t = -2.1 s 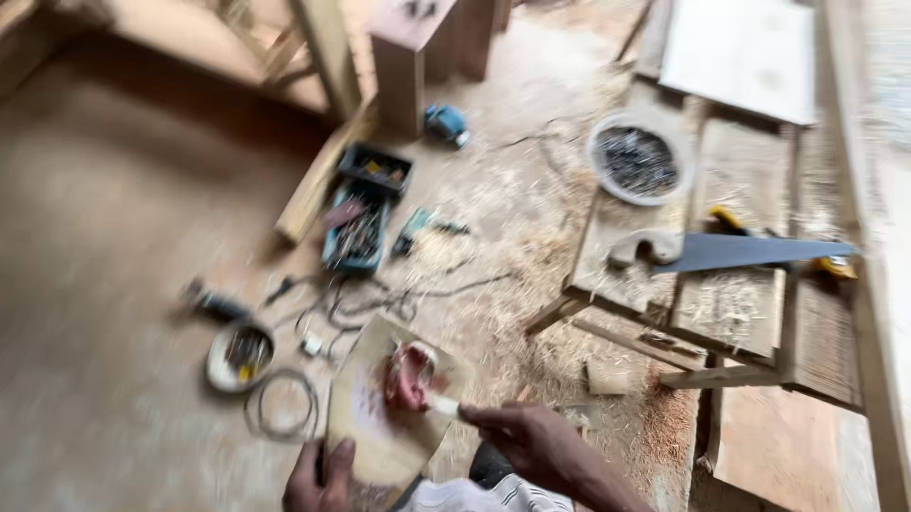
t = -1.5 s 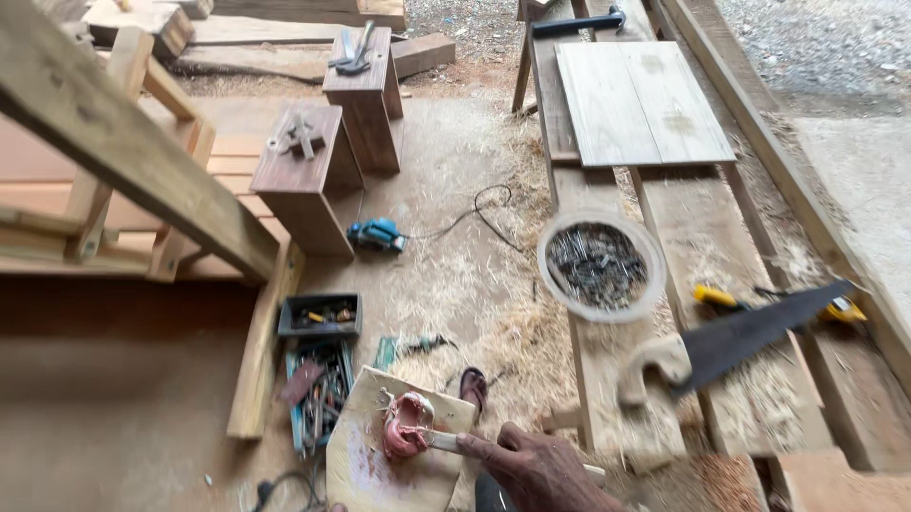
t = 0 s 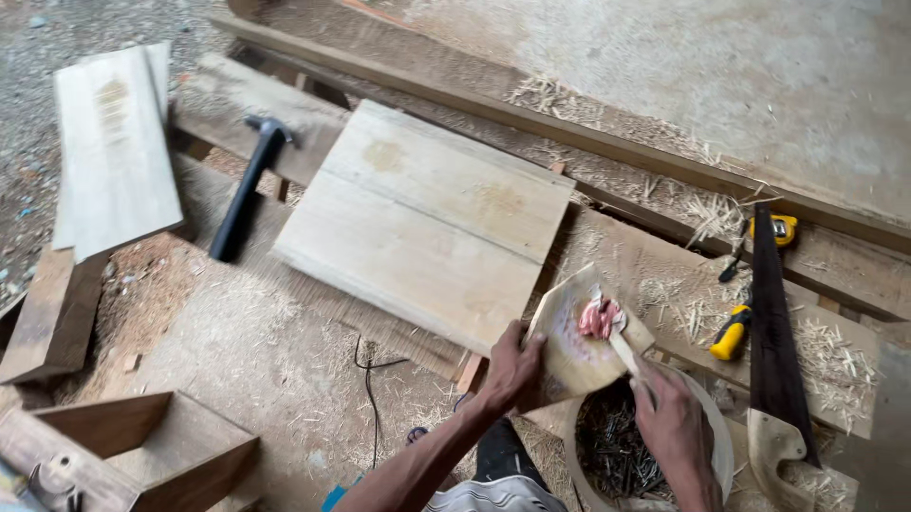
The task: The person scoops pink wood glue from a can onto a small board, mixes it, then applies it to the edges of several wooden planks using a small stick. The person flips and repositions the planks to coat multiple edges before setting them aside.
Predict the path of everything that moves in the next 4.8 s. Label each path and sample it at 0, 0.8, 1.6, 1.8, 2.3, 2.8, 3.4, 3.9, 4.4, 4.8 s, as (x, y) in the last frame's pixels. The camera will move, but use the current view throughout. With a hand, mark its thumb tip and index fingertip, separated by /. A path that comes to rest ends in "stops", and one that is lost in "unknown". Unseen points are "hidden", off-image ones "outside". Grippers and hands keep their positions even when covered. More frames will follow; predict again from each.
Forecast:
small wooden mixing board: (581, 338) (645, 271) (645, 274) (646, 281) (648, 285) stops
flat wooden stick: (631, 364) (691, 319) (680, 292) (702, 316) (690, 324) (684, 338) (693, 340) (704, 321) (714, 327) (686, 340)
left hand: (541, 336)/(530, 329) (607, 311)/(610, 246) (605, 318)/(611, 255) (589, 306)/(618, 252) (591, 286)/(623, 255) (589, 298)/(620, 259) stops
right hand: (638, 381)/(639, 349) (688, 327)/(701, 304) (690, 305)/(697, 274) (699, 332)/(698, 306) (714, 349)/(703, 321) (688, 346)/(682, 335) (715, 356)/(702, 331) (701, 323)/(693, 307) (720, 325)/(695, 303) (685, 339)/(676, 332)

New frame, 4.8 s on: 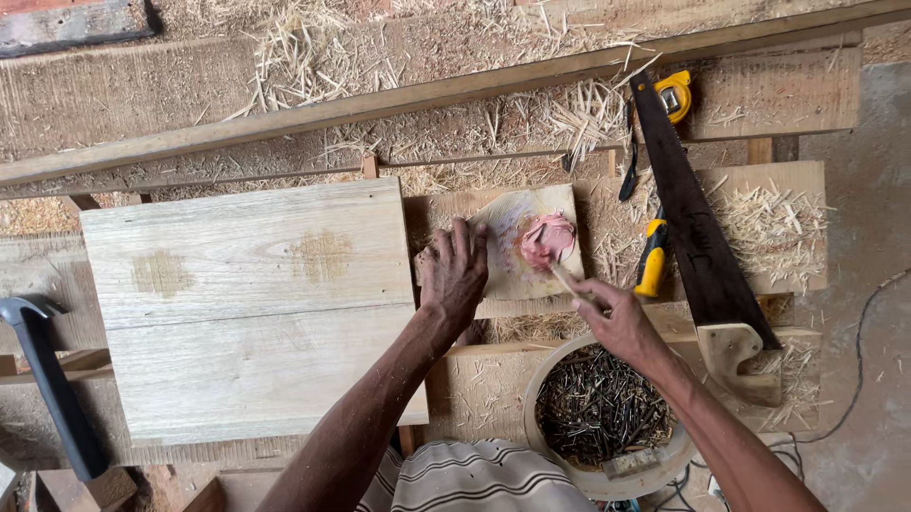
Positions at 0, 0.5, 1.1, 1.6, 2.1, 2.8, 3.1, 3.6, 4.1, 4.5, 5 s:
flat wooden stick: (579, 296) (594, 265) (612, 276) (586, 277) (588, 270) (601, 284) (600, 305) (572, 280) (597, 265) (638, 295) (599, 274)
left hand: (466, 288)/(478, 223) (466, 290)/(479, 224) (474, 300)/(480, 224) (466, 290)/(479, 221) (466, 297)/(480, 223) (468, 296)/(481, 223) (465, 295)/(480, 225) (456, 272)/(481, 217) (464, 285)/(480, 223) (461, 280)/(480, 221) (464, 301)/(478, 230)
right hand: (576, 300)/(567, 285) (582, 269)/(573, 246) (621, 281)/(605, 261) (587, 282)/(582, 265) (589, 277)/(572, 252) (604, 293)/(593, 278) (600, 301)/(589, 285) (575, 293)/(563, 276) (595, 280)/(577, 252) (642, 312)/(615, 284) (589, 281)/(582, 264)

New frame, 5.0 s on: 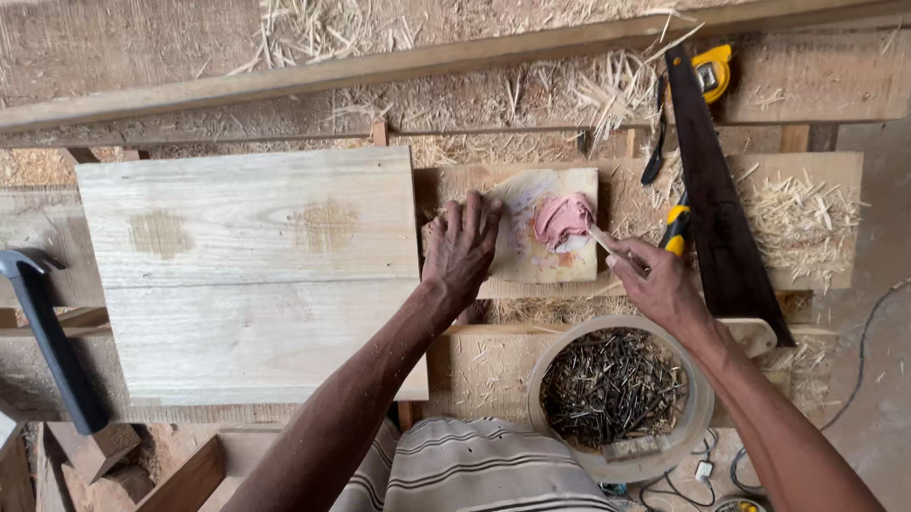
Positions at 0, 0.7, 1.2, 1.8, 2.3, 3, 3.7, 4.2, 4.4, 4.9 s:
flat wooden stick: (618, 252) (600, 248) (627, 252) (641, 285) (603, 287) (623, 271) (619, 242) (655, 243) (617, 233) (648, 255)
right hand: (607, 258)/(600, 240) (590, 253)/(574, 238) (620, 256)/(601, 225) (641, 292)/(609, 264) (597, 294)/(593, 287) (630, 282)/(615, 241) (620, 242)/(612, 200) (667, 245)/(617, 215) (621, 235)/(598, 195) (630, 262)/(606, 233)

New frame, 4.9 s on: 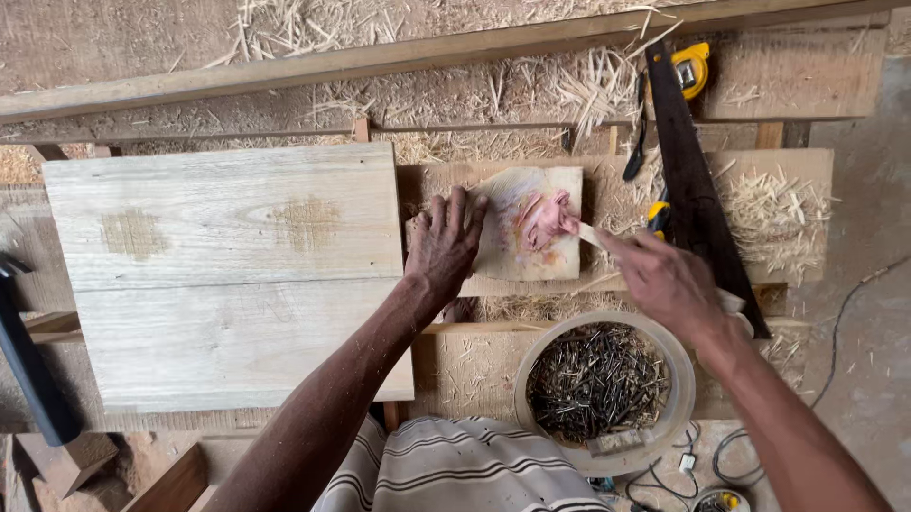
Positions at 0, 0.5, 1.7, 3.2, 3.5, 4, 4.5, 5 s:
flat wooden stick: (626, 250) (614, 247) (602, 270) (607, 251) (575, 254) (632, 247) (605, 263) (601, 271)
left hand: (463, 272)/(483, 193) (458, 254)/(486, 187) (454, 254)/(484, 189) (461, 258)/(486, 184) (459, 263)/(485, 188) (461, 271)/(483, 191) (456, 264)/(485, 190) (460, 259)/(488, 187)
right hand: (609, 258)/(585, 229) (612, 268)/(598, 248) (620, 289)/(599, 256) (592, 264)/(582, 255) (585, 253)/(569, 244) (594, 243)/(569, 226) (588, 279)/(572, 264) (600, 293)/(587, 276)

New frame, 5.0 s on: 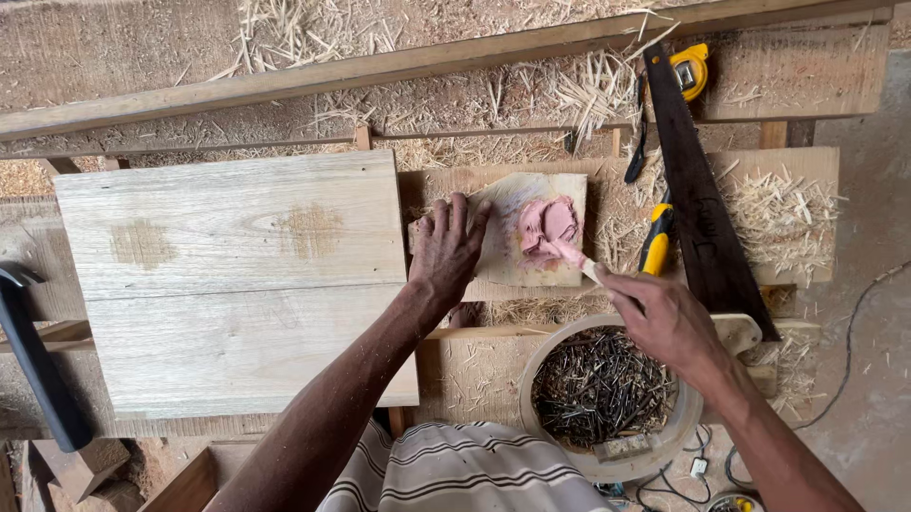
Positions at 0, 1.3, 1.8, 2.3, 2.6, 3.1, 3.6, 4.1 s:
small wooden mixing board: (528, 230) (505, 245) (505, 245) (505, 245) (505, 245) (522, 235) stops
flat wooden stick: (601, 276) (573, 296) (575, 302) (570, 302) (570, 298) (570, 307) (586, 286) (601, 275)
right hand: (600, 299)/(587, 281) (569, 300)/(568, 282) (564, 303)/(564, 283) (556, 303)/(555, 275) (567, 302)/(566, 272) (578, 302)/(567, 278) (587, 286)/(576, 272) (578, 281)/(566, 267)

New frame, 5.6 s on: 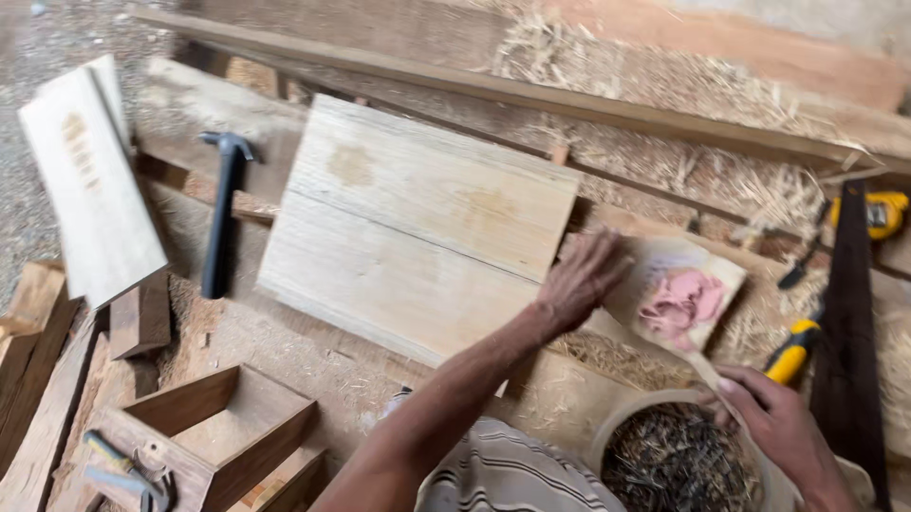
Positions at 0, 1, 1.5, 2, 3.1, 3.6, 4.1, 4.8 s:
small wooden mixing board: (669, 292) (627, 288) stops
flat wooden stick: (716, 380) (583, 426) (478, 391) (420, 317) (446, 363) (638, 395) (559, 384) (592, 402)
pale wooden plank: (391, 294) (323, 252) (340, 313) (358, 326) (339, 333) (343, 334) stops
left hand: (604, 301)/(635, 249) (330, 259)/(328, 252) (338, 236)/(333, 272) (342, 290)/(367, 286) (346, 383)/(365, 308) (357, 382)/(371, 315) (353, 390)/(376, 315) (361, 394)/(378, 318)
right hand: (725, 383)/(710, 366) (601, 413)/(601, 392) (476, 410)/(475, 385) (393, 296)/(437, 269) (439, 391)/(452, 348) (576, 345)/(585, 314) (511, 367)/(508, 324) (536, 355)/(545, 316)

